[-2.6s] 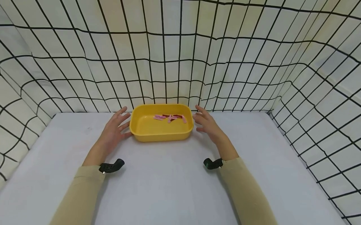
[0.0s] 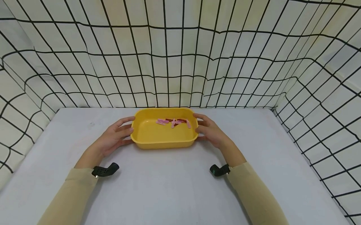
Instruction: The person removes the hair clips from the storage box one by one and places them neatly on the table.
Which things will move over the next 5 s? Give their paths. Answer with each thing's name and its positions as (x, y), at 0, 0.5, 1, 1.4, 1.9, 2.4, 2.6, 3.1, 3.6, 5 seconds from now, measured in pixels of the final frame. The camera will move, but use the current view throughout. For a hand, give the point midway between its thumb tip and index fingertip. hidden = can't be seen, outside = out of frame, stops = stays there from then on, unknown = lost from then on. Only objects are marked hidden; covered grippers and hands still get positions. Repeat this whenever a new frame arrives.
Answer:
yellow plastic storage box: (165, 129) (164, 132) (165, 135) (165, 136) stops
left hand: (129, 123) (128, 128) (128, 130) stops
right hand: (187, 122) (187, 126) (188, 129) (188, 130) (189, 131) (188, 131) (189, 131) (182, 112) (161, 118) (148, 132)

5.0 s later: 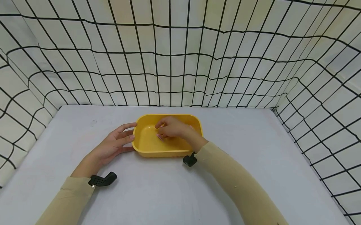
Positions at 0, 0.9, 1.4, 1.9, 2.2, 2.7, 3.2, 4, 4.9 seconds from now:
light pink snap hair clip: hidden hidden (157, 128) (156, 127) (158, 122) (161, 123) (173, 123) (179, 117) (206, 116)
right hand: (151, 130) (150, 138) (148, 130) (150, 124) (153, 122) (157, 123) (164, 121) (172, 115) (198, 114)

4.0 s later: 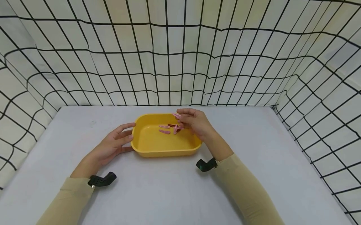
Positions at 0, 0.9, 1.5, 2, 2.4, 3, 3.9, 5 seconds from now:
light pink snap hair clip: (178, 117) (205, 115) (210, 119) (208, 125) (206, 127) (204, 129) hidden hidden
right hand: (171, 114) (197, 113) (202, 115) (200, 119) (199, 122) (196, 126) (196, 124) (172, 115)

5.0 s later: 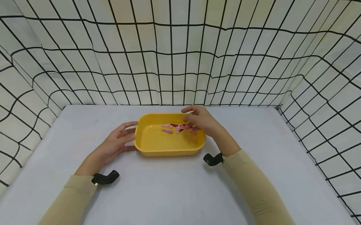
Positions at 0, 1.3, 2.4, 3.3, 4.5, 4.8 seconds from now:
bright pink hair clip: (168, 131) hidden (162, 134) (170, 122) (174, 123) (176, 121)
right hand: (175, 115) (155, 127) (155, 136) (162, 124) (166, 123) (166, 122)

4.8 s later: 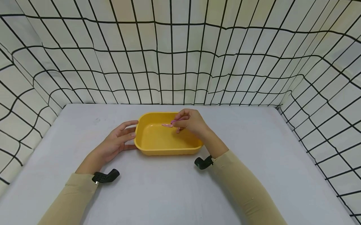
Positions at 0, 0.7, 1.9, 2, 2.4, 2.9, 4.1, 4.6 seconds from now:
bright pink hair clip: (177, 121) (182, 118) (202, 117) (203, 117) (209, 118) (215, 119) (212, 128) (212, 129)
right hand: (167, 121) (171, 119) (195, 111) (196, 112) (202, 111) (208, 114) (204, 123) (203, 119)

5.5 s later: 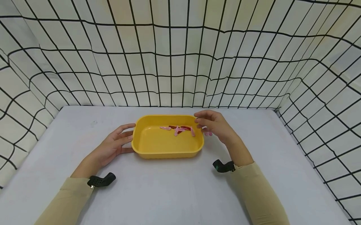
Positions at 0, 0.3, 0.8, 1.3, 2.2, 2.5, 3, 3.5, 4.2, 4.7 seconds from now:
pale pink hair clip: (177, 132) (177, 132) (177, 132) (176, 133) (172, 138) (172, 138) (167, 141) (169, 144) stops
small pink hair clip: hidden hidden hidden hidden hidden hidden hidden hidden (175, 129) (173, 121)
right hand: (189, 118) (182, 119) (169, 119) (167, 120) (163, 133) (163, 137) (163, 141) (165, 135) (166, 131) (165, 124)

